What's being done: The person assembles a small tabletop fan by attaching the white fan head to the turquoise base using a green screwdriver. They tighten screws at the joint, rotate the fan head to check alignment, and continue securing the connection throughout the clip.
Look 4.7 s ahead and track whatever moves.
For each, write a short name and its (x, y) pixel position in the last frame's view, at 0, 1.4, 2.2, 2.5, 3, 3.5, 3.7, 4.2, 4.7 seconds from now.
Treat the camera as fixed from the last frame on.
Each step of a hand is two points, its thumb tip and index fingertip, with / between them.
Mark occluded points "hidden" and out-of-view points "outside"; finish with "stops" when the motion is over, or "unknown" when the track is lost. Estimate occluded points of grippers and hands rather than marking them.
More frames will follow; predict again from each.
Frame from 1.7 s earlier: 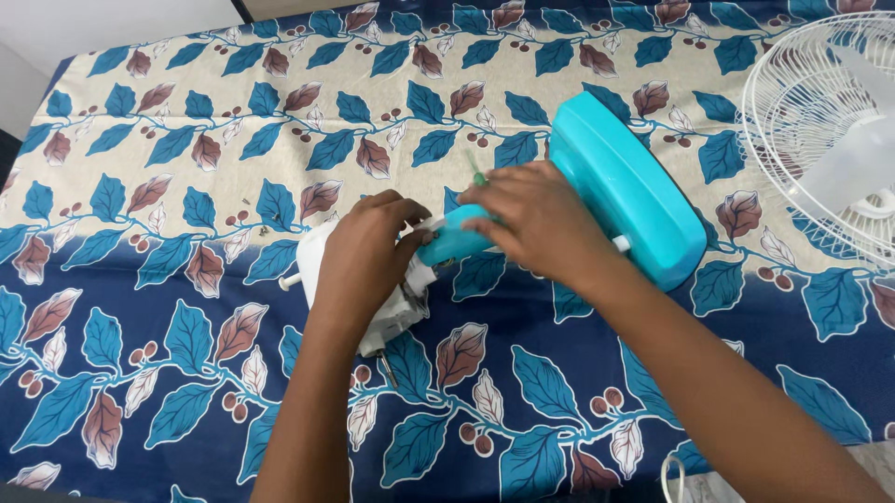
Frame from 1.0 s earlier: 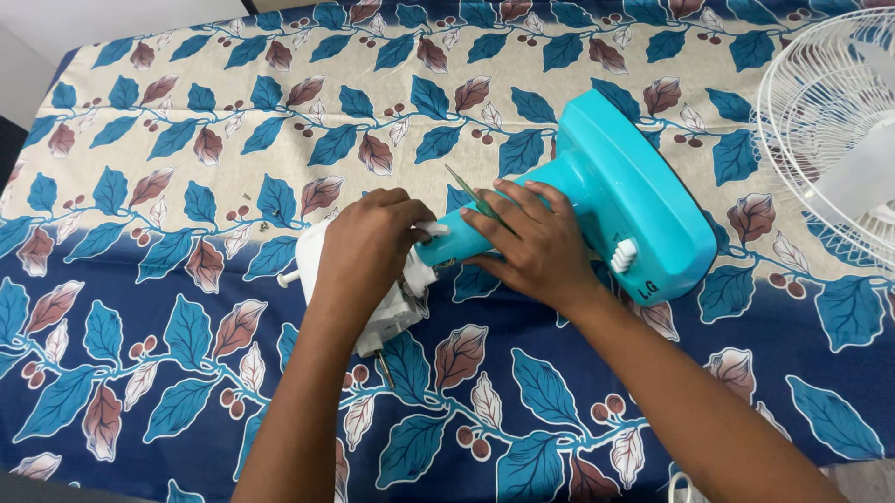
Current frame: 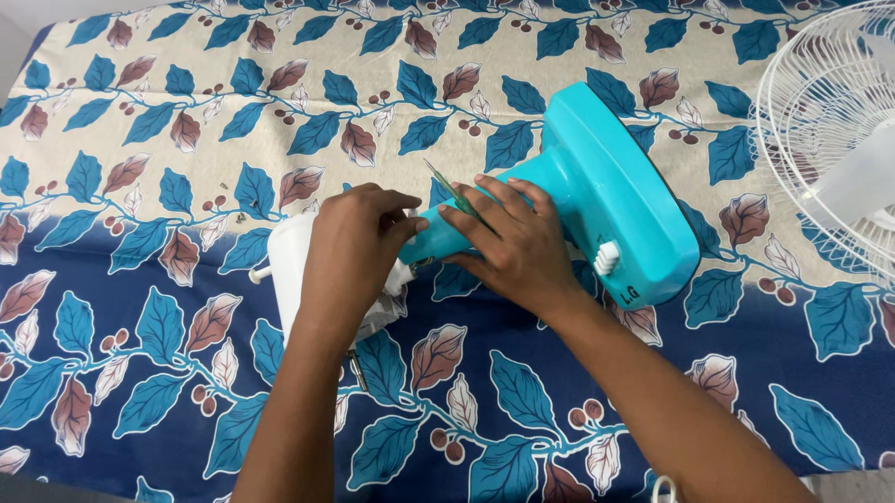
turquoise fan stand with white motor head: (531, 191) (531, 196) (508, 177) (484, 143) (449, 115) (457, 123) stops
green screwdriver: (457, 196) (470, 192) (413, 167) (401, 155) (403, 143) (425, 216) (411, 226) (387, 225) (360, 223)
white wing-head bolt: (413, 214) (324, 150) (300, 191) (340, 197) (339, 186) stops
left hand: (420, 227)/(415, 203) (327, 176)/(352, 142) (384, 272)/(335, 207) (400, 267)/(366, 210) (404, 249)/(359, 210) (409, 252)/(357, 206) (407, 251)/(357, 207) (405, 246)/(358, 208) (393, 243)/(355, 208)
right hand: (451, 261)/(443, 209) (446, 252)/(450, 206) (426, 223)/(407, 185) (417, 202)/(398, 174) (418, 220)/(384, 150) (402, 233)/(401, 208) (383, 238)/(383, 212) (366, 219)/(338, 192) (367, 269)/(359, 246)

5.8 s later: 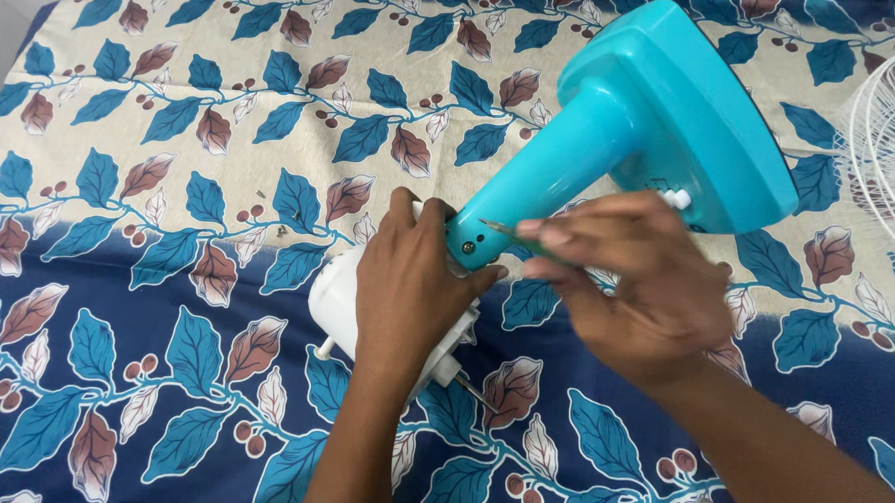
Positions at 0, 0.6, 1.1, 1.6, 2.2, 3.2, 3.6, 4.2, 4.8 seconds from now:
green screwdriver: (520, 236) (518, 228) (516, 222) (505, 240) (492, 261) (568, 273) (568, 274) (567, 281) (567, 282)
white wing-head bolt: (417, 208) (419, 210) (419, 208) (419, 204) (421, 203) (456, 226) (471, 219) (485, 234) (477, 235)
left hand: (496, 279)/(448, 228) (500, 284)/(449, 228) (502, 283)/(450, 224) (495, 278)/(447, 227) (479, 266)/(459, 213) (463, 241)/(455, 218) (469, 234)/(473, 211) (485, 246)/(500, 220) (474, 249)/(507, 204)
right hand: (527, 262)/(551, 232) (543, 172)/(529, 148) (526, 222)/(524, 201) (501, 250)/(477, 235) (495, 317)/(483, 307) (561, 225)/(556, 216) stops

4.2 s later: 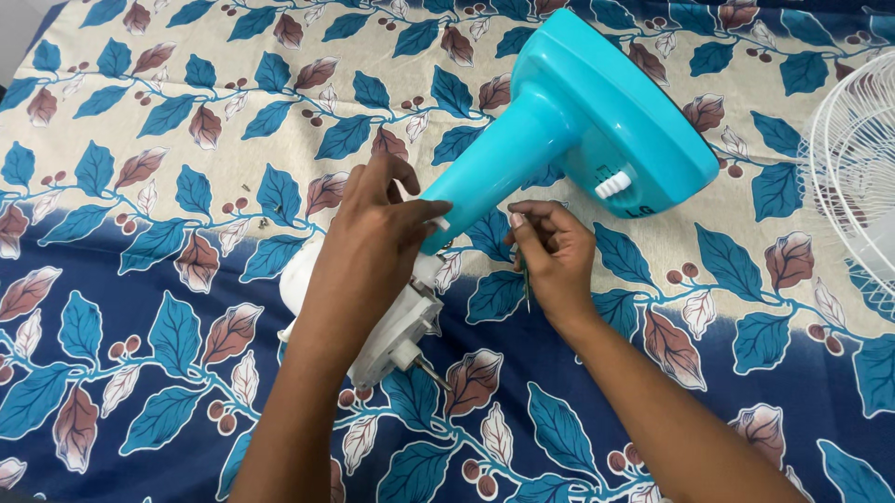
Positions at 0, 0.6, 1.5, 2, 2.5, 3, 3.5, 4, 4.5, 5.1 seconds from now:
green screwdriver: (524, 272) (523, 273) (480, 261) (479, 262) (475, 260) hidden hidden hidden hidden hidden
white wing-head bolt: (438, 222) (429, 222) (430, 221) (440, 218) (433, 220) (436, 223) (439, 214) (434, 224) (416, 220) (431, 220)
left hand: (435, 232)/(448, 208) (424, 235)/(453, 192) (417, 226)/(433, 179) (428, 243)/(437, 180) (416, 227)/(406, 165) (431, 239)/(446, 175) (426, 230)/(427, 172) (414, 220)/(407, 173) (441, 253)/(414, 207) (448, 255)/(412, 212)
right hand: (516, 220)/(510, 211) (516, 221)/(509, 210) (454, 275)/(468, 214) (455, 275)/(469, 212) (454, 273)/(453, 222) (442, 291)/(439, 239) (449, 279)/(444, 242) (450, 279)/(441, 255) (435, 232)/(422, 213) (453, 228)/(436, 210)

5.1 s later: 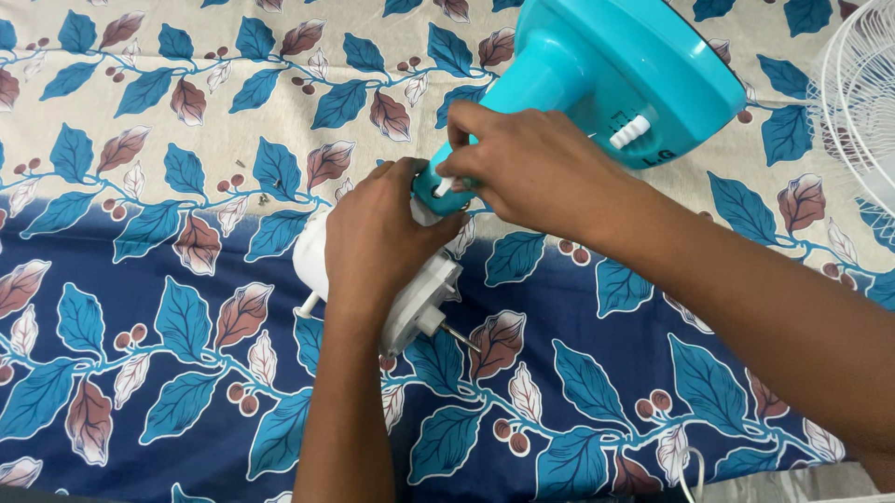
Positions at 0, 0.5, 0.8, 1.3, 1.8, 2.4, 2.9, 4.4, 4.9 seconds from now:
green screwdriver: hidden (496, 90) hidden hidden hidden (587, 139) hidden hidden (456, 183)
left hand: (464, 222)/(422, 179) (464, 221)/(425, 185) (464, 221)/(425, 185) (465, 220)/(422, 184) (470, 224)/(426, 183) (424, 184)/(425, 175) (467, 230)/(422, 180) (465, 229)/(420, 189) (474, 228)/(418, 202)
right hand: (469, 192)/(449, 174) (472, 174)/(445, 169) (444, 188)/(468, 158) (462, 197)/(439, 171) (464, 198)/(445, 165) (465, 226)/(489, 193) (470, 192)/(457, 174) (468, 206)/(452, 186) (456, 195)/(440, 167)

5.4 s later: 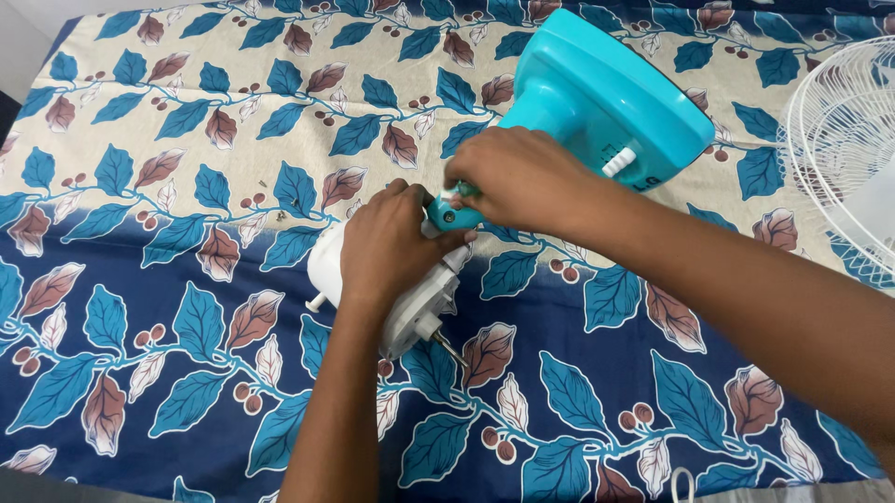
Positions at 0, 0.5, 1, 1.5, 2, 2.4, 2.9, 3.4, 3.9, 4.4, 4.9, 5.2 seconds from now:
turquoise fan stand with white motor head: (526, 123) (527, 127) (516, 138) stops
green screwdriver: (464, 189) (473, 194) (509, 203) (507, 250) (502, 245) (501, 243) (504, 247) (501, 247) (501, 245) (501, 244) (507, 232) (515, 222)
white wing-head bolt: (450, 194) (454, 211) (451, 193) (454, 201) (452, 200) (451, 202) (451, 202) (451, 202) (451, 202) (445, 202) (397, 175) (374, 177)
left hand: (473, 242)/(426, 217) (471, 240)/(428, 213) (445, 206)/(426, 194) (448, 222)/(448, 195) (443, 201)/(435, 162) (426, 195)/(412, 144) (411, 193)/(402, 142) (464, 230)/(435, 150) (429, 205)/(418, 152) (447, 218)/(447, 168) (397, 190)/(400, 149) (388, 182)/(391, 207)
right hand: (455, 209)/(448, 182) (457, 214)/(446, 202) (464, 197)/(465, 184) (472, 231)/(471, 209) (467, 226)/(466, 208) (467, 224)/(470, 219) (474, 226)/(479, 220) (471, 228)/(468, 206) (470, 226)/(468, 187) (468, 221)/(472, 186) (478, 216)/(479, 183) (487, 218)/(488, 185)

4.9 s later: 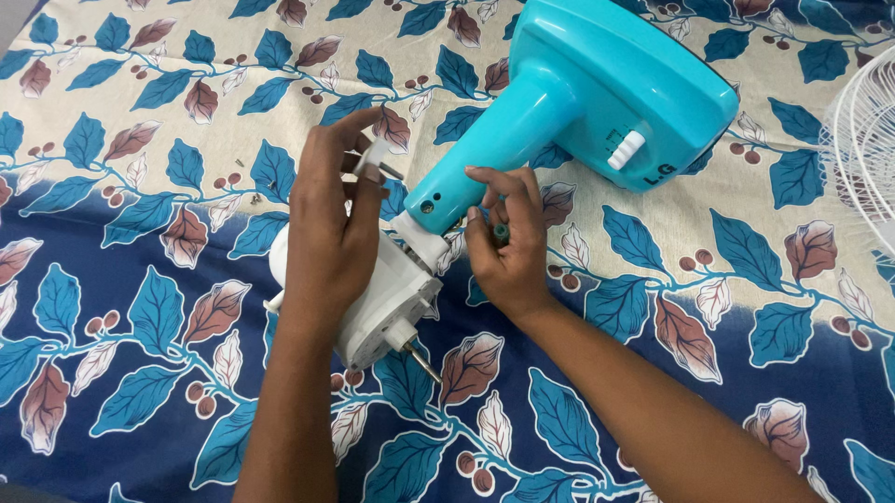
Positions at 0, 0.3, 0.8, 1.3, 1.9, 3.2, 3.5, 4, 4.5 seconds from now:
turquoise fan stand with white motor head: (517, 116) (517, 116) (517, 123) (550, 129) (540, 129) (541, 140) stops
green screwdriver: (501, 232) (512, 221) (537, 146) (583, 153) (532, 184) (446, 252) (450, 271) (461, 266) (514, 249)
white wing-head bolt: (373, 158) (351, 160) hidden hidden hidden hidden hidden hidden hidden
left hand: (372, 175)/(377, 127) (366, 167)/(371, 195) (451, 259)/(405, 202) (459, 254)/(415, 187) (465, 240)/(408, 180) (455, 236)/(404, 186) (459, 234)/(404, 182) (459, 238)/(403, 188) (466, 247)/(407, 181)
right hand: (470, 211)/(471, 173) (481, 215)/(483, 176) (471, 198)/(439, 169) (471, 204)/(469, 155) (510, 204)/(489, 186) (440, 295)/(442, 261) (435, 294)/(445, 262) (451, 271)/(431, 249) (484, 257)/(514, 232)

